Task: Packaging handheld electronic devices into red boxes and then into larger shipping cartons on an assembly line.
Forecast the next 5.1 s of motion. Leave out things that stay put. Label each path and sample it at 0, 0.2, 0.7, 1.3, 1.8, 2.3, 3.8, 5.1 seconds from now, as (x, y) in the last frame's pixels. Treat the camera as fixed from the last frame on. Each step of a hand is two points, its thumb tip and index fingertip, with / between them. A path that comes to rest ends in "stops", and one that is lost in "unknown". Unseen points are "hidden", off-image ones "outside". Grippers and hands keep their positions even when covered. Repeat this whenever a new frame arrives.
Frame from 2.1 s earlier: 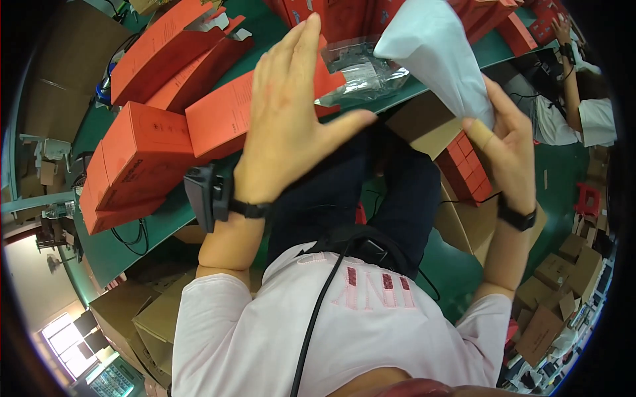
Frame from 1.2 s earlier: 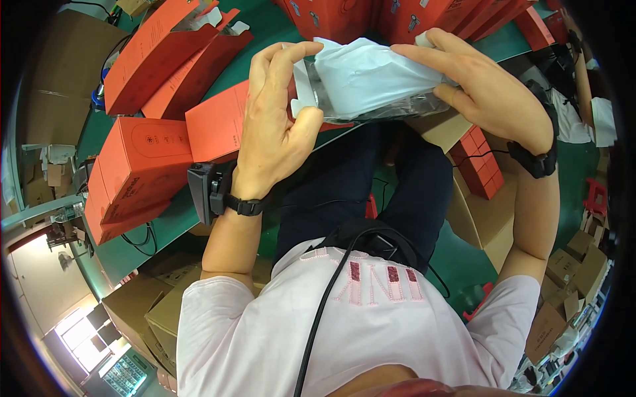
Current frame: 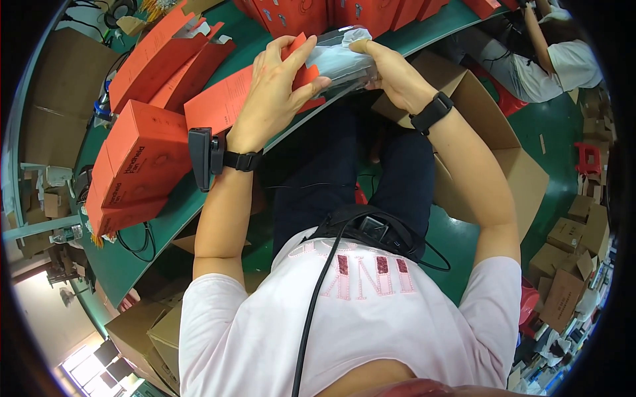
red handheld fan box: (234, 101) (234, 100) (290, 123) (294, 161) (308, 154) (266, 135) (271, 69) (313, 90)
fan wrapped in white bag: (338, 60) (348, 46) (395, 53) (342, 230) (330, 224) (344, 139) hidden hidden
clear plastic tray: (343, 74) (356, 62) (410, 82) (334, 255) (329, 240) (333, 161) hidden hidden
left hand: (325, 82)/(313, 41) (330, 82)/(315, 31) (367, 148)/(283, 61) (316, 153)/(347, 98) (309, 165)/(325, 122) (317, 26)/(316, 23) (269, 38)/(269, 22) (234, 54)/(280, 45)
right hand: (353, 41)/(346, 54) (371, 27)/(351, 30) (457, 62)/outside (359, 287)/(376, 277) (348, 270)/(348, 277) (380, 138)/(316, 105) (298, 19)/(297, 0) (413, 165)/outside

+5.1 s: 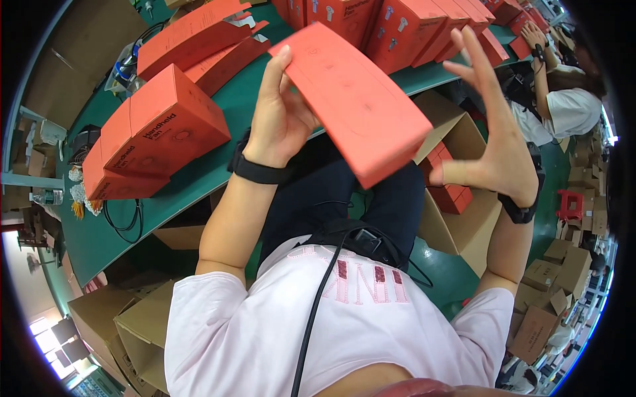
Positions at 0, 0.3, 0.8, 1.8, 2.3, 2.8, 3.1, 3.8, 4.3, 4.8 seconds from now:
red handheld fan box: (353, 101) (348, 147) (368, 35) (372, 20) stops
red handheld fan box: (179, 114) (179, 114) (179, 114) (281, 71) (286, 74) (296, 60) (311, 81) (329, 82) (317, 91) (293, 94)
left hand: (289, 51)/(323, 56) (369, 130)/(386, 103) (318, 165)/(343, 159) (303, 116)/(241, 72) (324, 107)/(238, 78) (316, 98)/(247, 39) (326, 110)/(258, 35) (338, 118)/(286, 24) (331, 137)/(290, 45) (316, 127)/(311, 68)
right hand: (428, 177)/(464, 36) (379, 171)/(374, 70) (354, 47)/(411, 9) (370, 158)/(399, 77) (310, 89)/(323, 34) (319, 46)/(301, 32) (309, 72)/(295, 49) (330, 62)/(327, 46) (315, 67)/(334, 60) (340, 91)/(337, 80)

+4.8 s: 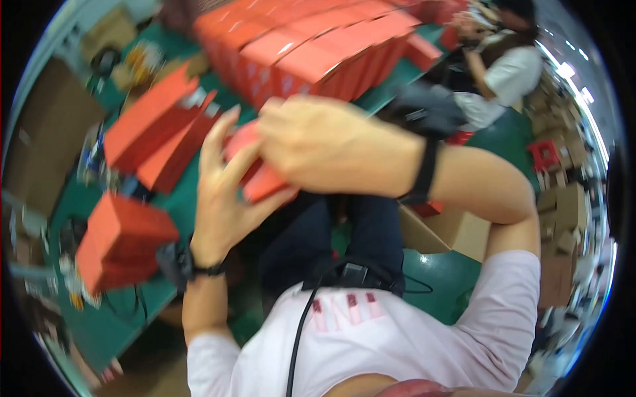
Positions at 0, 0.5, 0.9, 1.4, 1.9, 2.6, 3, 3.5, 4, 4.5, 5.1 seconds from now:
red handheld fan box: (256, 164) (257, 179) (256, 177) (283, 178) (287, 170) (233, 191) (210, 203) (198, 209) (196, 204) (212, 205) (205, 203)
clear plastic tray: hidden (238, 167) (265, 159) (294, 150) (311, 127) (286, 162) (277, 167) (268, 164) stops
white protective bag: hidden hidden (262, 158) (292, 148) (286, 155) (281, 161) (272, 163) (270, 164) (259, 159) (250, 144) (259, 154)
left hand: (285, 190)/(267, 140) (260, 187)/(213, 154) (290, 192)/(220, 172) (319, 194)/(272, 165) (309, 178)/(322, 152) (252, 205)/(257, 155) (250, 202)/(237, 160) (257, 194)/(237, 160) (260, 192)/(241, 158) (247, 179)/(227, 152) (253, 186)/(230, 159)
right hand: (296, 154)/(292, 145) (280, 157)/(284, 157) (293, 161)/(252, 120) (317, 169)/(307, 126) (309, 147)/(301, 129) (302, 145)/(294, 143) (299, 143)/(311, 139) (289, 116)/(301, 115) (274, 144)/(277, 140) (233, 164)/(245, 143) (282, 137)/(283, 129)

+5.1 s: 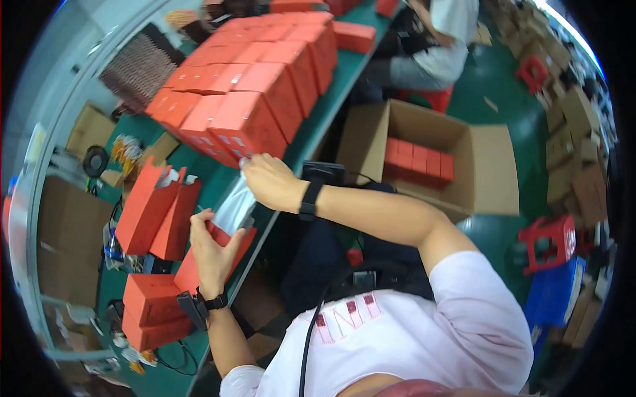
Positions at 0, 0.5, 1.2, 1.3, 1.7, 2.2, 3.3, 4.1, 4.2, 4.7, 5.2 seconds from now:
white protective bag: (235, 203) (225, 199) (231, 200) (231, 200) (210, 210) (220, 185) (254, 200) (267, 225) (272, 223) (229, 209) (243, 223)
gray handheld fan: hidden hidden hidden hidden hidden hidden hidden hidden hidden (311, 180) (292, 240)
left hand: (240, 233)/(210, 218) (245, 232)/(213, 216) (245, 231)/(213, 216) (244, 229)/(211, 215) (241, 226)/(209, 213) (243, 222)/(211, 211) (219, 245)/(240, 215) (202, 248)/(218, 212) (211, 243)/(215, 206) (155, 246)/(174, 211) (201, 221)/(219, 197)
right hand: (247, 181)/(246, 173) (211, 175)/(217, 171) (219, 195)/(227, 181) (220, 192)/(228, 180) (209, 218)/(201, 197) (203, 157)/(208, 146) (322, 150)/(316, 134) (318, 196)/(299, 184) (324, 194)/(304, 182) (353, 171)/(345, 173) (312, 236)/(298, 227)

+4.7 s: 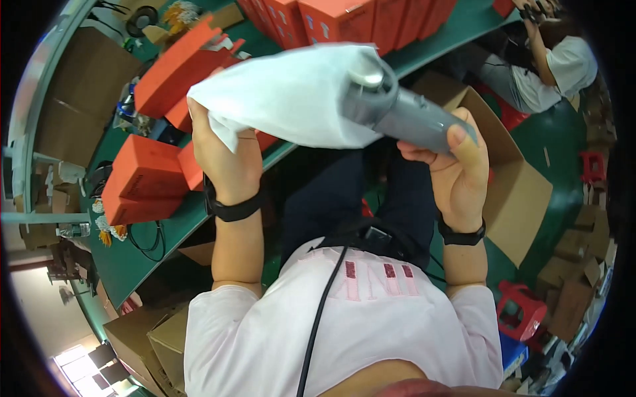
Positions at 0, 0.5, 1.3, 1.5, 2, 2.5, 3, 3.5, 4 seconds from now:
red handheld fan box: (197, 161) (197, 161) (197, 161) (197, 161) (197, 161) (197, 161) (197, 161) (197, 161) (211, 142)
white protective bag: (288, 97) (297, 119) (315, 120) (316, 119) (320, 102) (341, 96) (338, 103) (368, 91) (320, 68)
gray handheld fan: (402, 111) (347, 162) (342, 169) (343, 168) hidden hidden hidden hidden hidden
left hand: (182, 105)/(222, 74) (251, 96)/(286, 78) (271, 71)/(309, 62) (271, 68)/(309, 59) (342, 115)/(342, 102) (360, 100)/(373, 89) (371, 128)/(382, 111) (406, 154)/(394, 127) (278, 123)/(237, 75)
right hand: (453, 128)/(437, 126) (373, 169)/(355, 152) unknown

